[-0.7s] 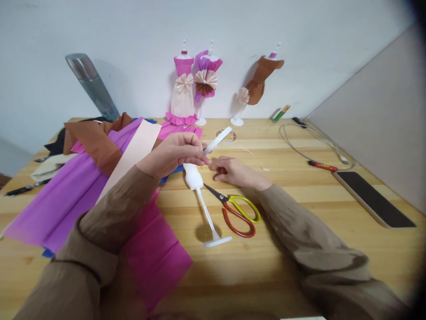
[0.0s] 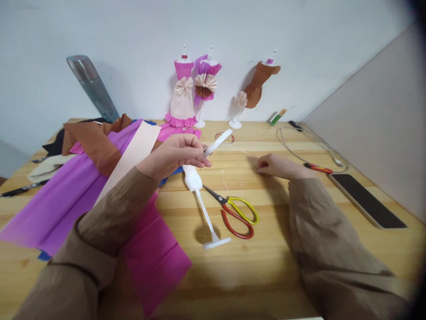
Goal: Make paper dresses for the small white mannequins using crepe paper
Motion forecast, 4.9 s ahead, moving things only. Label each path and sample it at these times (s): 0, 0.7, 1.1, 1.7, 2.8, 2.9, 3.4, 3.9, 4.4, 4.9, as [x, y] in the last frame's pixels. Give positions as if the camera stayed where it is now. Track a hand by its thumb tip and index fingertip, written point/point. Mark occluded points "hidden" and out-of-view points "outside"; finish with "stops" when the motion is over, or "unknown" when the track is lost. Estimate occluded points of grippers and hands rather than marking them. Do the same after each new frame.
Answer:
white tape roll: [218, 142] [219, 144] [218, 143] [217, 141] [216, 140] [216, 140] [216, 138] [211, 132] [213, 141] [223, 154]
scissors with red and yellow handles: [232, 211] [232, 211] [232, 211] [232, 211] [232, 211] [232, 211] [232, 211] [232, 211] [252, 204] [252, 204]
thin white tape backing scraps: [250, 156] [226, 167] [217, 175] [232, 155] hidden hidden [237, 181] stops
left hand: [207, 154]/[200, 154] [206, 156]/[200, 155] [207, 155]/[200, 155] [207, 153]/[199, 152] [206, 152]/[199, 152] [206, 152]/[198, 151] [204, 152]/[197, 151] [197, 146]/[191, 145] [199, 154]/[192, 151] [204, 160]/[192, 158]
right hand: [259, 170]/[263, 172] [228, 165]/[231, 168] [222, 172]/[226, 175] [230, 154]/[236, 161] [237, 148]/[244, 156] [233, 153]/[245, 158] [247, 168]/[238, 166] [227, 201]/[226, 208] [234, 150]/[224, 137] [248, 154]/[235, 157]

